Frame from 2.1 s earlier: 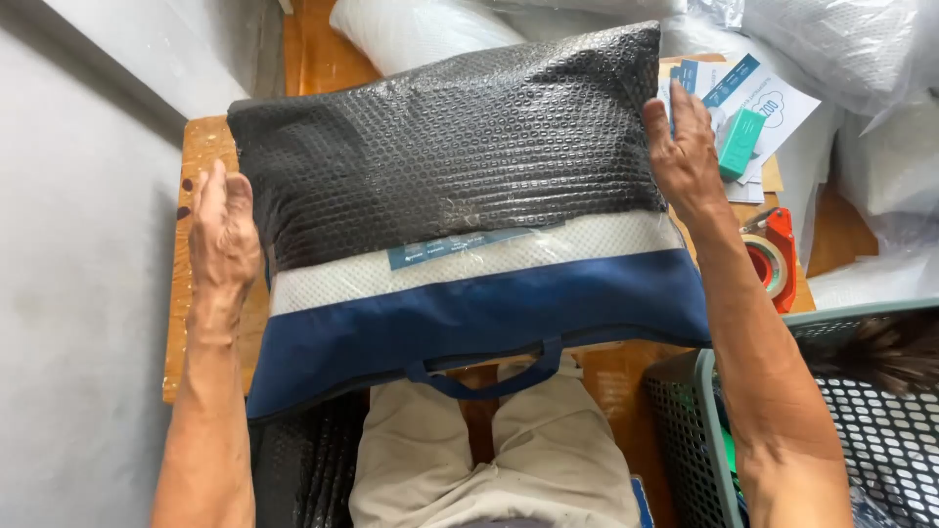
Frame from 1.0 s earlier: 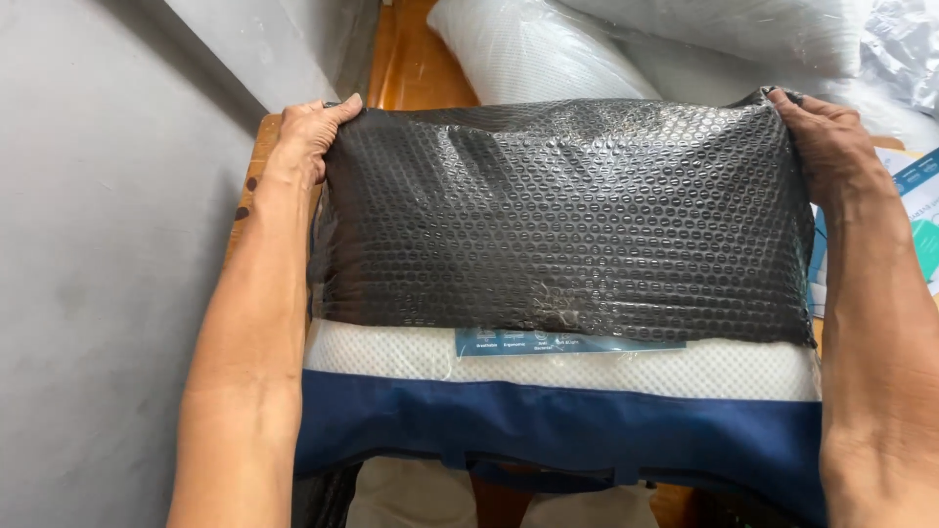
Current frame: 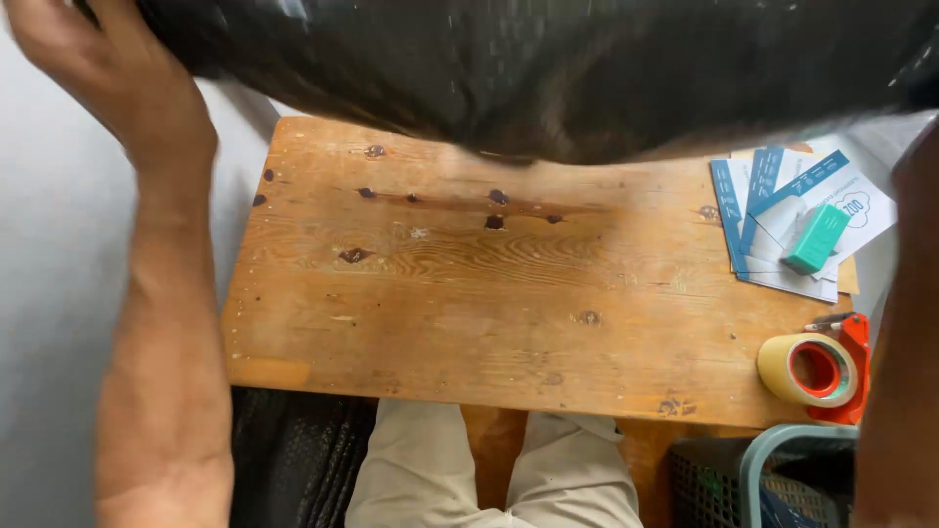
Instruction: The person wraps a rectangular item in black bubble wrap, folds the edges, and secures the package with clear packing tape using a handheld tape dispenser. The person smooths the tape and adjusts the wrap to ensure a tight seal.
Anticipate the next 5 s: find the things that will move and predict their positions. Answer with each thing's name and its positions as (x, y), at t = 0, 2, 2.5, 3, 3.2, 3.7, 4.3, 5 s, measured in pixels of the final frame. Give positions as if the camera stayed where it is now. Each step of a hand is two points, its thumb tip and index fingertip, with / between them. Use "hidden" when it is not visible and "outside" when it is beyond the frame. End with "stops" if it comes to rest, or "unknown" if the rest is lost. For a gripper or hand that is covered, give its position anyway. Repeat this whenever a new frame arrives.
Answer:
black bubble wrap sheet: hidden (523, 186) (552, 186) (569, 186) (517, 189) (511, 214) (523, 194) (514, 198)

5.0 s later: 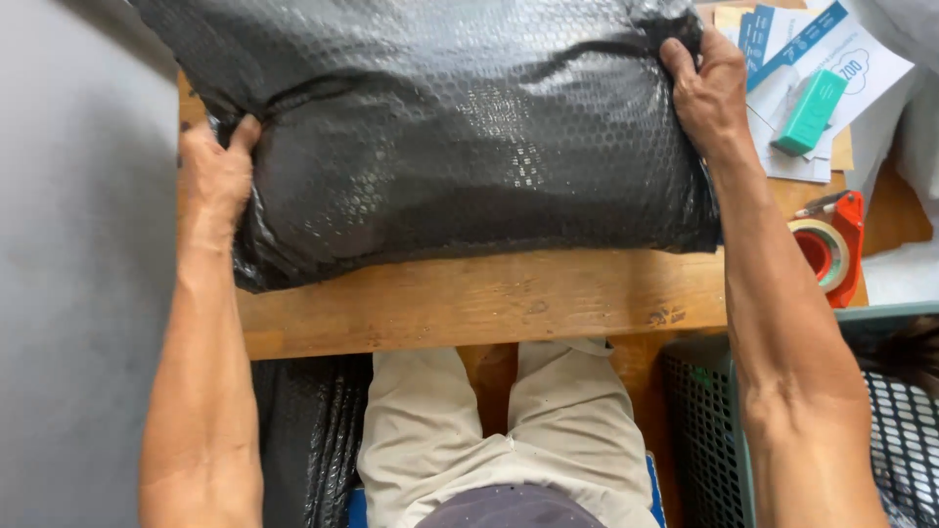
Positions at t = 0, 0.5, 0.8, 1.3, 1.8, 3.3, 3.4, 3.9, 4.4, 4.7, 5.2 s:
black bubble wrap sheet: (458, 129) (453, 199) (467, 187) stops
left hand: (254, 123)/(245, 137) (204, 179)/(214, 186) (230, 121)/(221, 91) (253, 93)/(254, 106) (271, 106)/(256, 111) (273, 78)/(266, 79) (272, 90)/(262, 94) (275, 104)/(249, 110) (274, 104)/(242, 108) (267, 102)/(237, 86) (251, 113)/(272, 102)
right hand: (664, 45)/(668, 53) (690, 118)/(683, 121) (662, 65)/(657, 60) (624, 56)/(628, 78) (627, 55)/(629, 74) (630, 52)/(660, 73) (631, 48)/(657, 70) (635, 49)/(641, 65) (632, 51)/(642, 72) (634, 56)/(640, 74) (630, 52)/(647, 79)

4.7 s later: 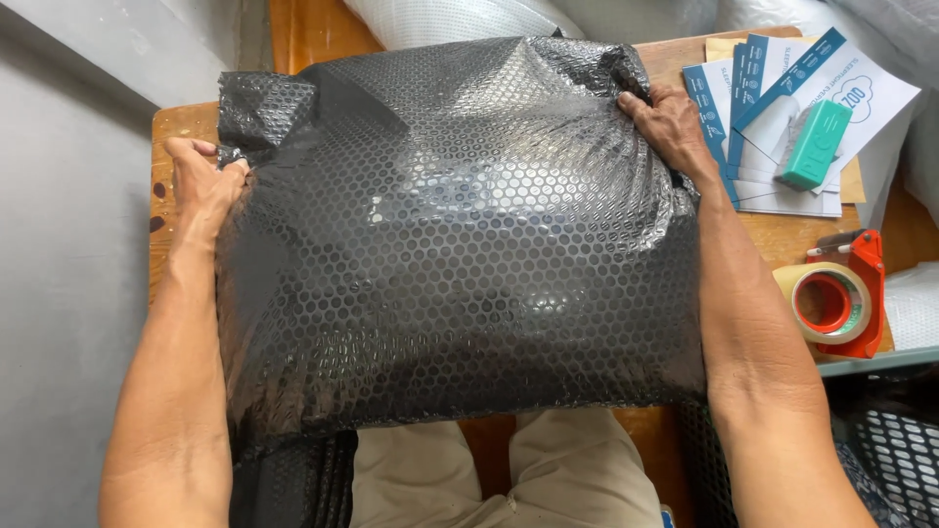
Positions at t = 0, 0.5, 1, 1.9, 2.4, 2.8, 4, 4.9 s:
black bubble wrap sheet: (461, 239) (455, 240) (472, 243) (377, 90) (427, 301) (430, 332) (417, 311) (436, 282)
left hand: (238, 166)/(204, 153) (222, 177)/(245, 164) (264, 161)/(243, 171) outside (163, 501)/(140, 497) (145, 495)/(153, 487) (149, 383)/(131, 358) (179, 288)/(172, 296)
right hand: (623, 98)/(630, 116) (619, 95)/(638, 121) (633, 86)/(656, 119) outside (754, 392)/(739, 379) (734, 379)/(745, 388) (711, 270)/(708, 257) (674, 207)/(680, 216)

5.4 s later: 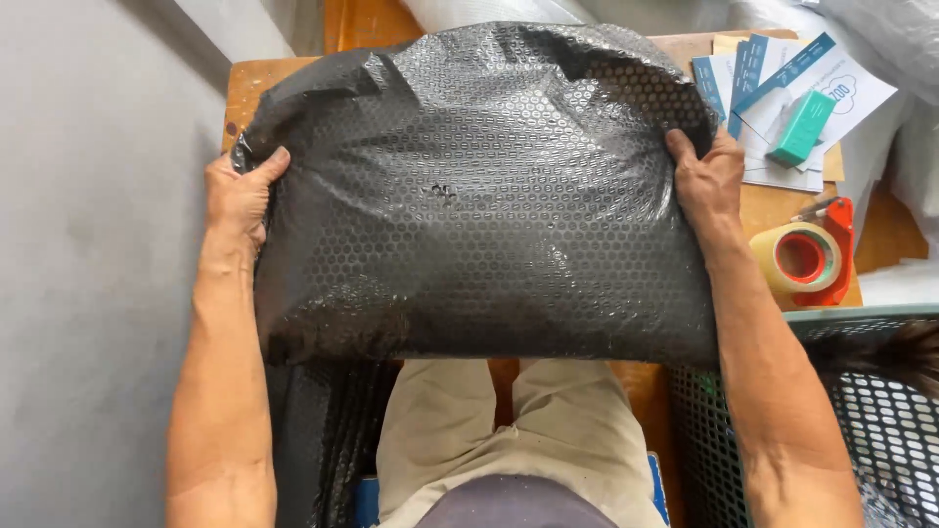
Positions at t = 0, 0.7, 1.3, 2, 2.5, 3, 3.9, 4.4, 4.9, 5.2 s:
black bubble wrap sheet: (481, 198) (483, 198) (487, 201) (485, 191) (484, 200) (492, 202) (486, 213) (473, 201) (447, 158) (459, 176)
left hand: (289, 140)/(277, 142) (299, 147)/(292, 154) (302, 155)/(296, 165) (296, 87)/(281, 76) (299, 88)/(290, 91) (327, 82)/(315, 85) (316, 87)/(311, 91) (307, 38)/(298, 55) outside outside
right hand: (674, 125)/(677, 133) (661, 134)/(667, 139) (657, 136)/(654, 147) (654, 82)/(661, 72) (655, 70)/(653, 86) (642, 84)/(647, 87) (647, 85)/(653, 84) (653, 82)/(662, 84) stops

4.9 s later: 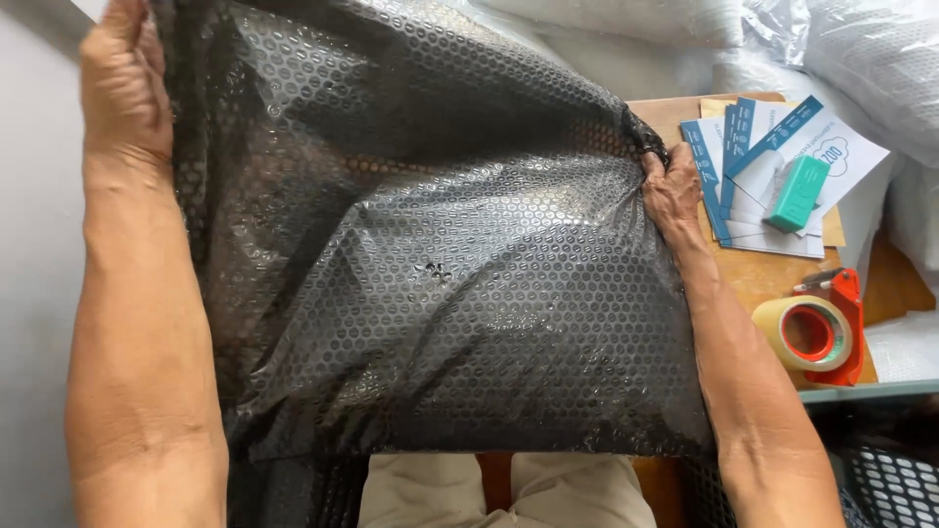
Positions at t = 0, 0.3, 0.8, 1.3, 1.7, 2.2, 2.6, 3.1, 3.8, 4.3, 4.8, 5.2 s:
black bubble wrap sheet: (433, 249) (447, 262) (463, 241) (471, 251) (477, 271) (475, 263) (480, 178) (465, 360) (481, 369) (486, 364) (485, 376) (475, 353)
left hand: outside (267, 74)/(250, 92) (307, 122)/(291, 114) (314, 167)/(303, 171) (315, 176)/(299, 179) (260, 112)/(251, 120) (81, 184)/(84, 176) (215, 460)/(215, 469) (232, 459)/(223, 471) (203, 440)/(170, 477) (199, 374)/(186, 372) (215, 349)/(215, 358)
right hand: (650, 154)/(660, 160) (646, 156)/(654, 160) (667, 148)/(676, 158) (640, 153)/(650, 159) (625, 163)/(644, 184) (675, 87)/(680, 105) (864, 111)/(850, 141) (768, 418)/(751, 410) (744, 394)/(763, 402) (763, 380)/(773, 388) (747, 320)/(759, 325) (722, 306)/(724, 310)

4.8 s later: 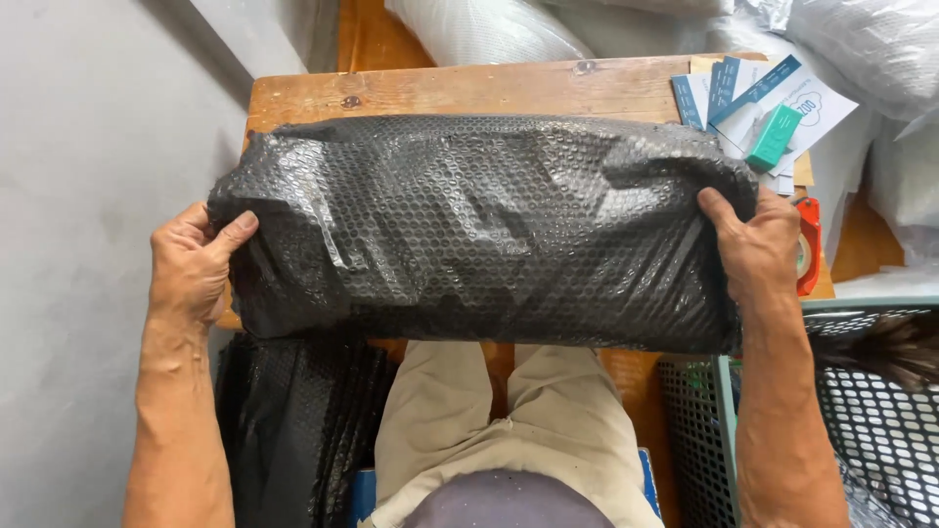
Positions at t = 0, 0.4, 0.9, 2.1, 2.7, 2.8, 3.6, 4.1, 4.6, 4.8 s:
left hand: (255, 218)/(244, 216) (261, 219)/(261, 227) (275, 197)/(268, 195) (366, 120)/(339, 89) (505, 175)/(476, 163) (502, 176)/(475, 162) (485, 145)/(461, 142) (499, 186)/(463, 153) (477, 181)/(443, 167) (397, 163)/(371, 162)
right hand: (701, 193)/(712, 201) (687, 199)/(690, 205) (690, 197)/(691, 198) (681, 181)/(683, 203) (699, 184)/(707, 195) (691, 169)/(739, 168) (567, 184)/(590, 141) (573, 166)/(582, 100) (523, 190)/(534, 176) (525, 189)/(536, 175)

